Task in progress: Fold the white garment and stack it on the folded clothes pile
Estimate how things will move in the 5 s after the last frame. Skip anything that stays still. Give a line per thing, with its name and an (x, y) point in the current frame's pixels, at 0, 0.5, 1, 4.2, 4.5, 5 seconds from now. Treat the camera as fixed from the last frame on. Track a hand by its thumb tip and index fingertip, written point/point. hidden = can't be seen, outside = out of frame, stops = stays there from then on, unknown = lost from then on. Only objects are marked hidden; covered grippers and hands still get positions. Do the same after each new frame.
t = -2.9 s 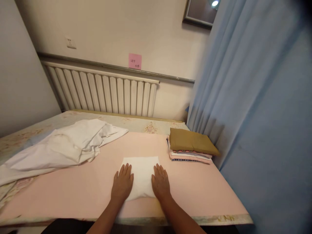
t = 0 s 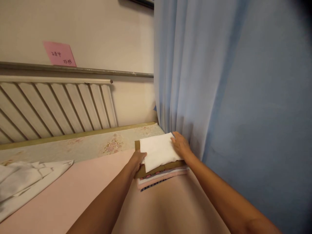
left hand: (148, 153)/(147, 151) (145, 157)/(144, 157) (82, 231)/(82, 232) outside outside outside
right hand: (172, 139)/(172, 133) (159, 153)/(159, 146) unknown

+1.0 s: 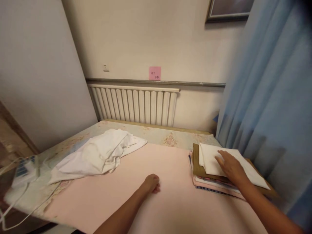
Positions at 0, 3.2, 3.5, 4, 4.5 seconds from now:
white garment with branch print: hidden (131, 163) (146, 178) stops
left hand: (160, 180)/(160, 180) (148, 172)/(147, 172) (161, 201)/(161, 202) (125, 197)/(128, 197) (117, 202)/(123, 200)

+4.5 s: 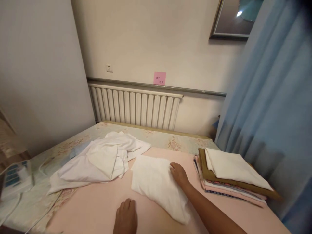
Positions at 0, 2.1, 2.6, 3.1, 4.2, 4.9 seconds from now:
white garment with branch print: (158, 184) (154, 202) (158, 190) (162, 181) (168, 187) (168, 187)
right hand: (173, 168)/(170, 165) (180, 209)/(181, 205) unknown

